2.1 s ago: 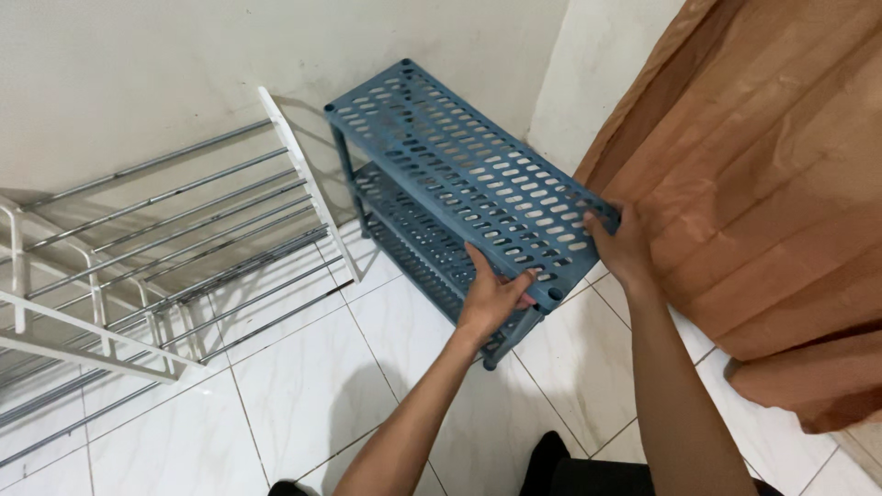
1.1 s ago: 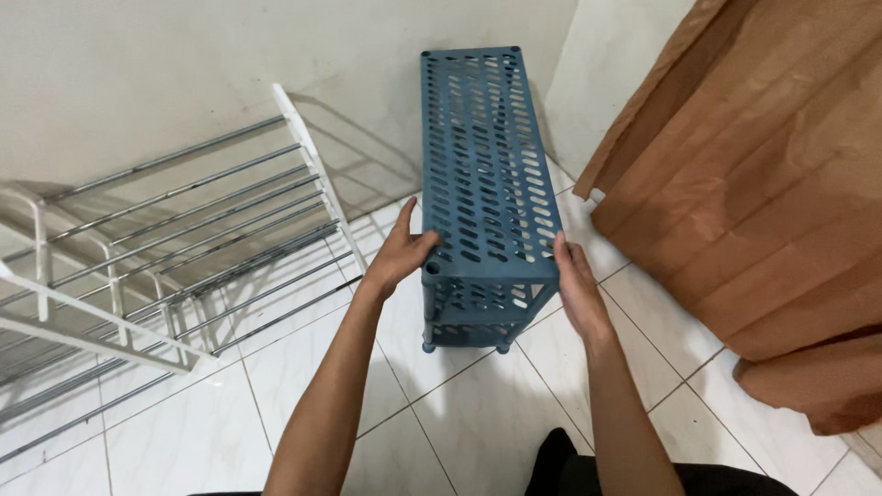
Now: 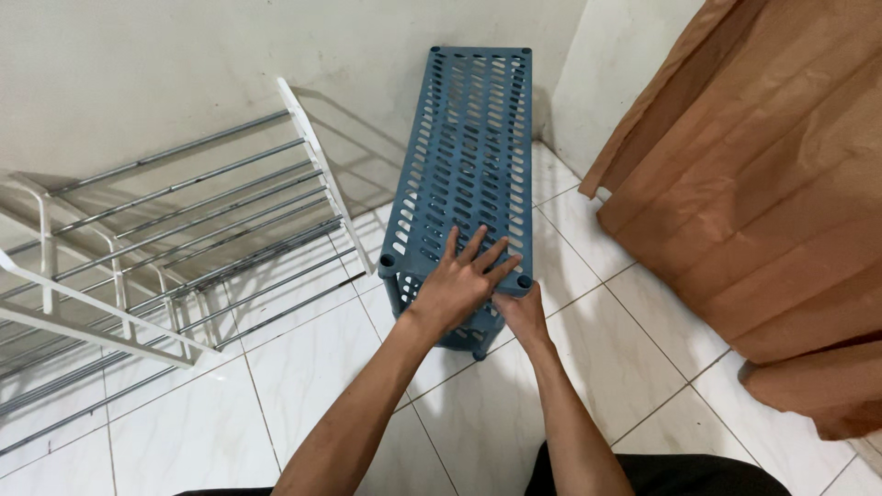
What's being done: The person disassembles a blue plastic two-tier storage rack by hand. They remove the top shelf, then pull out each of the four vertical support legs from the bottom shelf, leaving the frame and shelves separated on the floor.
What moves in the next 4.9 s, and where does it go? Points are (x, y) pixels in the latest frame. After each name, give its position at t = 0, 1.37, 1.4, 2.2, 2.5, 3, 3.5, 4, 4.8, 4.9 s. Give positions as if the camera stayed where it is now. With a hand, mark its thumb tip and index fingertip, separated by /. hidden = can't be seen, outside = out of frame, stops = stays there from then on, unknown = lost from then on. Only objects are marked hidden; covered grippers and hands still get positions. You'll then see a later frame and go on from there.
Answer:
blue plastic rack frame: (444, 296) (444, 298) (444, 298) (441, 302) (443, 299) (438, 300) (436, 300) (436, 298) (448, 323) (447, 324)
left hand: (486, 286)/(516, 255) (491, 305)/(512, 271) (491, 304)/(513, 271) (489, 299)/(508, 268) (487, 299)/(505, 267) (499, 303)/(504, 269) (495, 303)/(502, 271) (497, 303)/(501, 269) (503, 301)/(513, 265) (498, 306)/(508, 270)

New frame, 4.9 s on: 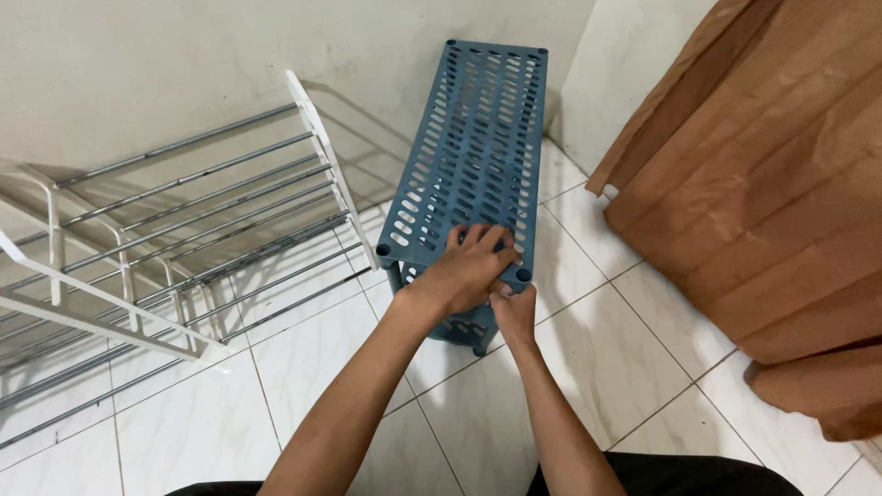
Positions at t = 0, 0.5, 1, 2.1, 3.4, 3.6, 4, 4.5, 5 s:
blue plastic rack frame: (455, 314) (458, 314) (449, 288) stops
left hand: (506, 297)/(517, 261) (502, 293)/(519, 233) (402, 249)/(369, 215) (404, 230)/(385, 202) (413, 233)/(402, 217) (408, 230)/(394, 212) (397, 228)/(393, 209) (394, 213)/(389, 193) (390, 217)/(383, 204)
right hand: (493, 286)/(490, 286) (510, 309)/(515, 267) (562, 249)/(548, 221) (516, 208)/(516, 208) (520, 194)/(513, 202) (522, 185)/(513, 193) (526, 153)/(510, 163) (537, 148)/(519, 154) (526, 150)/(512, 150)

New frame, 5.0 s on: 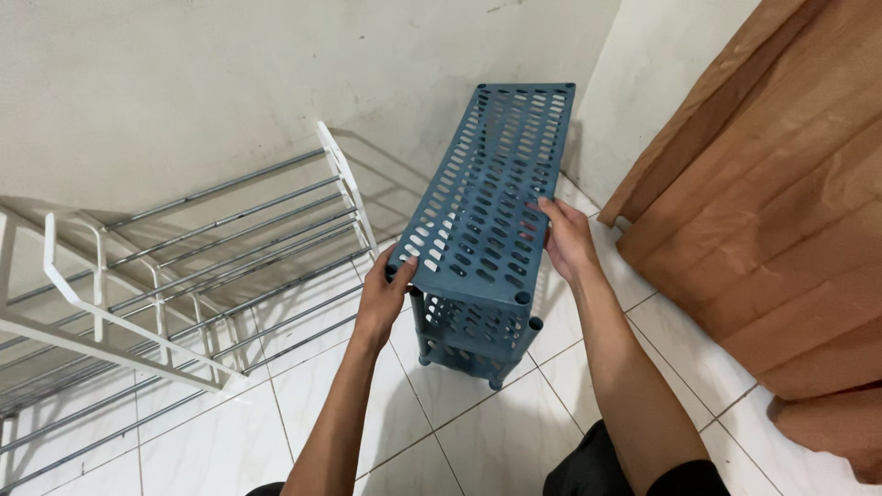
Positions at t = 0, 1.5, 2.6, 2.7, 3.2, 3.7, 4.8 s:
blue perforated shelf panel: (492, 190) (544, 205) (529, 206) (526, 207) (516, 204) (545, 205) (558, 337)
blue plastic rack frame: (471, 325) (445, 258) (421, 267) (422, 267) (447, 251) stops
blue plastic tube leg: (526, 338) (455, 334) (406, 329) (409, 329) (415, 326) stops
blue plastic tube leg: (418, 310) (366, 276) (336, 274) stops
left hand: (414, 261)/(407, 247) (367, 275)/(358, 263) (409, 331)/(401, 310) (410, 331)/(402, 309) (440, 327)/(467, 295) (449, 288)/(429, 262) (489, 374)/(448, 363)
right hand: (543, 197)/(530, 197) (589, 221)/(580, 220) (570, 221)/(560, 217) (567, 222)/(556, 218) (562, 221)/(550, 213) (595, 234)/(582, 227) (585, 361)/(578, 353)

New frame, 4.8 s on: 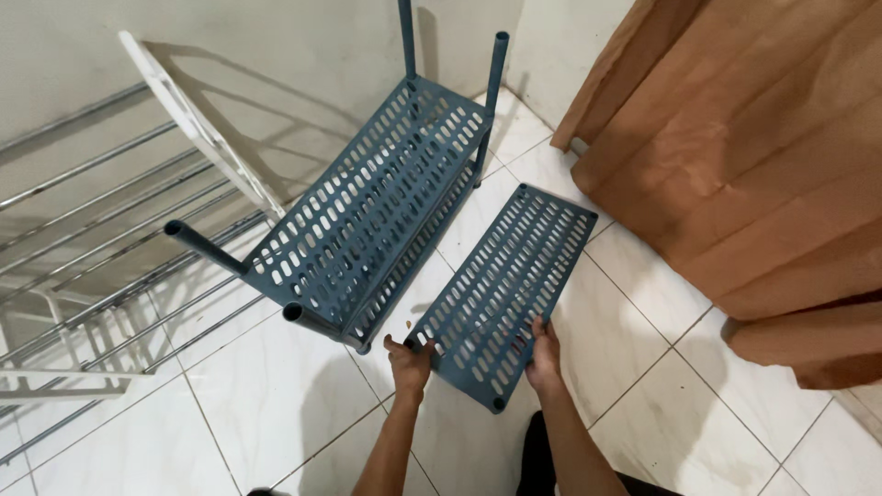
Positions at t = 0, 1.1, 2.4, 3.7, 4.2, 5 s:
left hand: (432, 342)/(385, 335) (442, 357)/(424, 326) (269, 349)/(259, 316) (303, 380)/(308, 327) (308, 373)/(311, 329) (312, 362)/(312, 329)
right hand: (538, 315)/(530, 305) (492, 347)/(507, 323) (365, 285)/(358, 249) (272, 291)/(291, 305) (276, 293)/(295, 326) (273, 300)/(296, 317)

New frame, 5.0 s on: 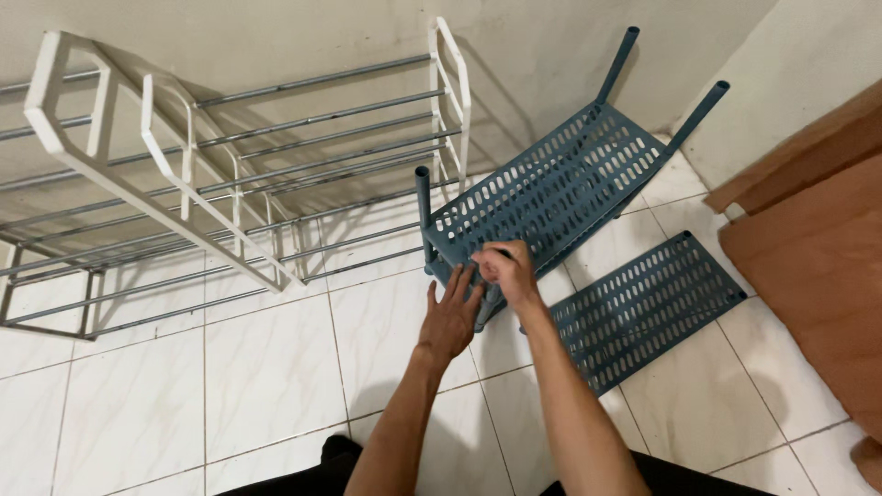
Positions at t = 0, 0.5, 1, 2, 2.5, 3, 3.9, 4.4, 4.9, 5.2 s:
right hand: (482, 246)/(492, 266) (486, 239)/(491, 266) (494, 234)/(491, 256) (497, 245)/(493, 264) (497, 232)/(503, 267) (487, 240)/(500, 263) (491, 243)/(497, 268) (494, 239)/(496, 262) (502, 243)/(496, 262) (487, 252)/(506, 269)

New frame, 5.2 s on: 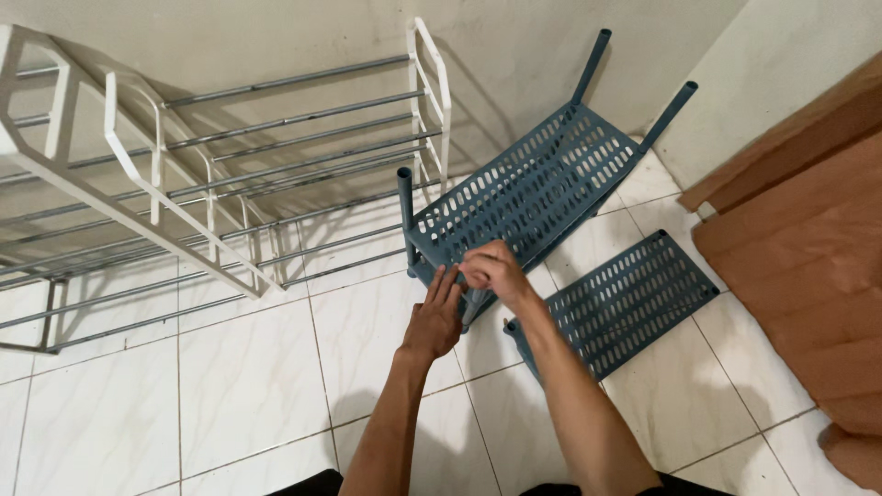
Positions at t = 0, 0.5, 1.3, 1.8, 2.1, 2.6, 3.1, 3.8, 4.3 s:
blue plastic tube leg: (484, 280) (485, 281) (527, 286) (528, 365) (526, 367) (528, 368) (523, 359) hidden hidden
left hand: (454, 313)/(464, 283) (456, 318)/(463, 287) (458, 321)/(465, 287) (452, 322)/(451, 300) (497, 398)/(496, 384) (532, 400)/(527, 373) (424, 307)/(432, 301) (426, 193)/(418, 209) (425, 188)/(417, 206)
right hand: (468, 254)/(488, 271) (461, 249)/(473, 273) (538, 265)/(546, 247) (510, 347)/(515, 324) (509, 356)/(511, 336) (539, 360)/(534, 348) (521, 287)/(528, 278) (445, 292)/(446, 260) (444, 290)/(446, 259)

